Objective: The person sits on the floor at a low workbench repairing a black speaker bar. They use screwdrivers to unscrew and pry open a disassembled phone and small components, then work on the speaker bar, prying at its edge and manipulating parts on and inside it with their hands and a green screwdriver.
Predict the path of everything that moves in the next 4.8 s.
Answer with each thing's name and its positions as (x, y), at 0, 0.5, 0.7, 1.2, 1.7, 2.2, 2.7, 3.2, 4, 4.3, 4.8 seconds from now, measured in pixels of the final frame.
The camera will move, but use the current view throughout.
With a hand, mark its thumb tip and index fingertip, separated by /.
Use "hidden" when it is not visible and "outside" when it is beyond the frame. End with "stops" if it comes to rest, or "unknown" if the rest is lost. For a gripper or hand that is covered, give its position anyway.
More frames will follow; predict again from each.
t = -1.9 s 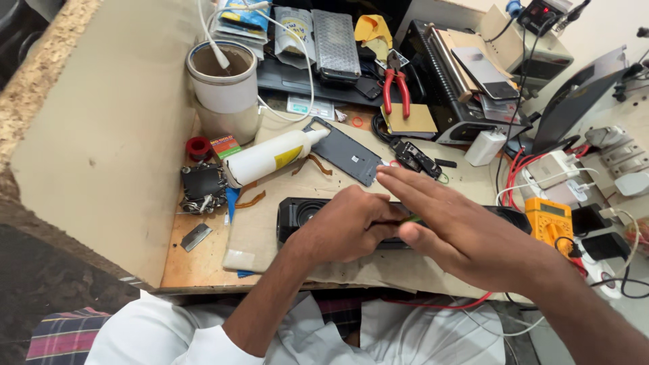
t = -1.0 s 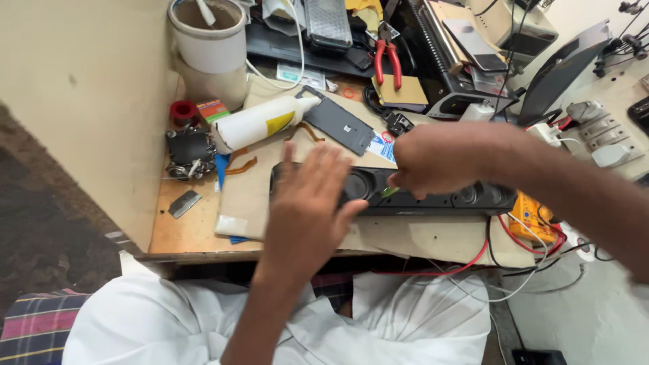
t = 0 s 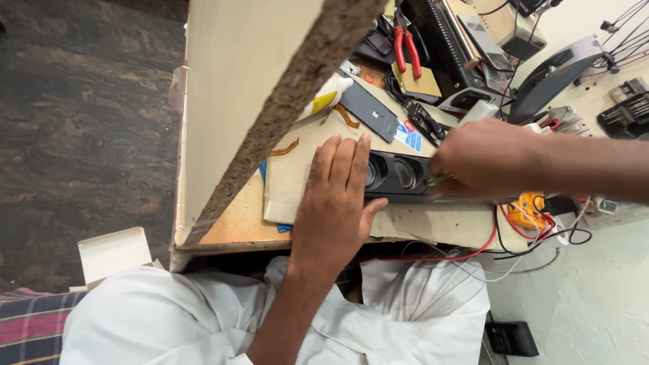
green screwdriver: (439, 180) (424, 185) (434, 182) (430, 184) (427, 186) (428, 183) (421, 186) (434, 174) (408, 161) (390, 165) (390, 163)
left hand: (387, 205)/(363, 135) (379, 208)/(358, 140) (375, 208)/(356, 140) (373, 210)/(356, 146) (374, 209)/(359, 147) (373, 205)/(361, 146) (373, 207)/(360, 148) (422, 192)/(416, 159) (401, 175)/(405, 162) (393, 186)/(393, 163) (381, 180)/(379, 172)
right hand: (440, 187)/(460, 182) (453, 188)/(463, 177) (430, 190)/(442, 182) (430, 194)/(454, 184) (433, 191)/(455, 196) (430, 182)/(432, 183) (431, 192)/(448, 190) (412, 144)/(391, 95) (415, 162)/(439, 173) (409, 165)/(417, 162) (406, 170)/(410, 157)

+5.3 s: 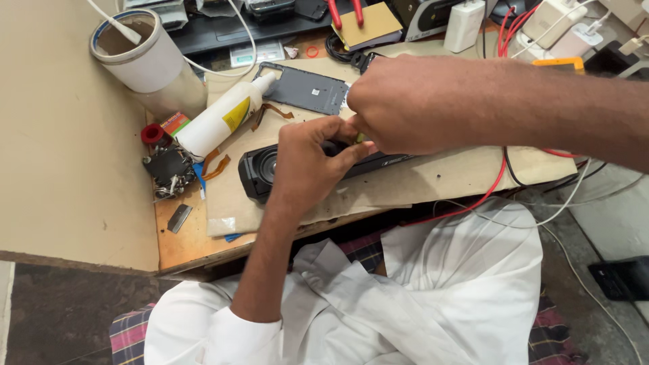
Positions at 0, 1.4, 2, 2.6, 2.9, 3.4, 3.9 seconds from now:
green screwdriver: (360, 137) (369, 127) (364, 134) (360, 141) (358, 140) (364, 130) hidden
left hand: (369, 151)/(356, 135) (374, 154)/(354, 148) (371, 155)/(362, 146) (362, 152)/(363, 137) (369, 152)/(347, 140) (375, 149)/(349, 143) (369, 150)/(342, 140)
right hand: (381, 143)/(395, 132) (380, 145)/(394, 124) (369, 145)/(359, 125) (386, 138)/(384, 126) (376, 143)/(405, 127) (372, 148)/(382, 117) (359, 143)/(384, 121)

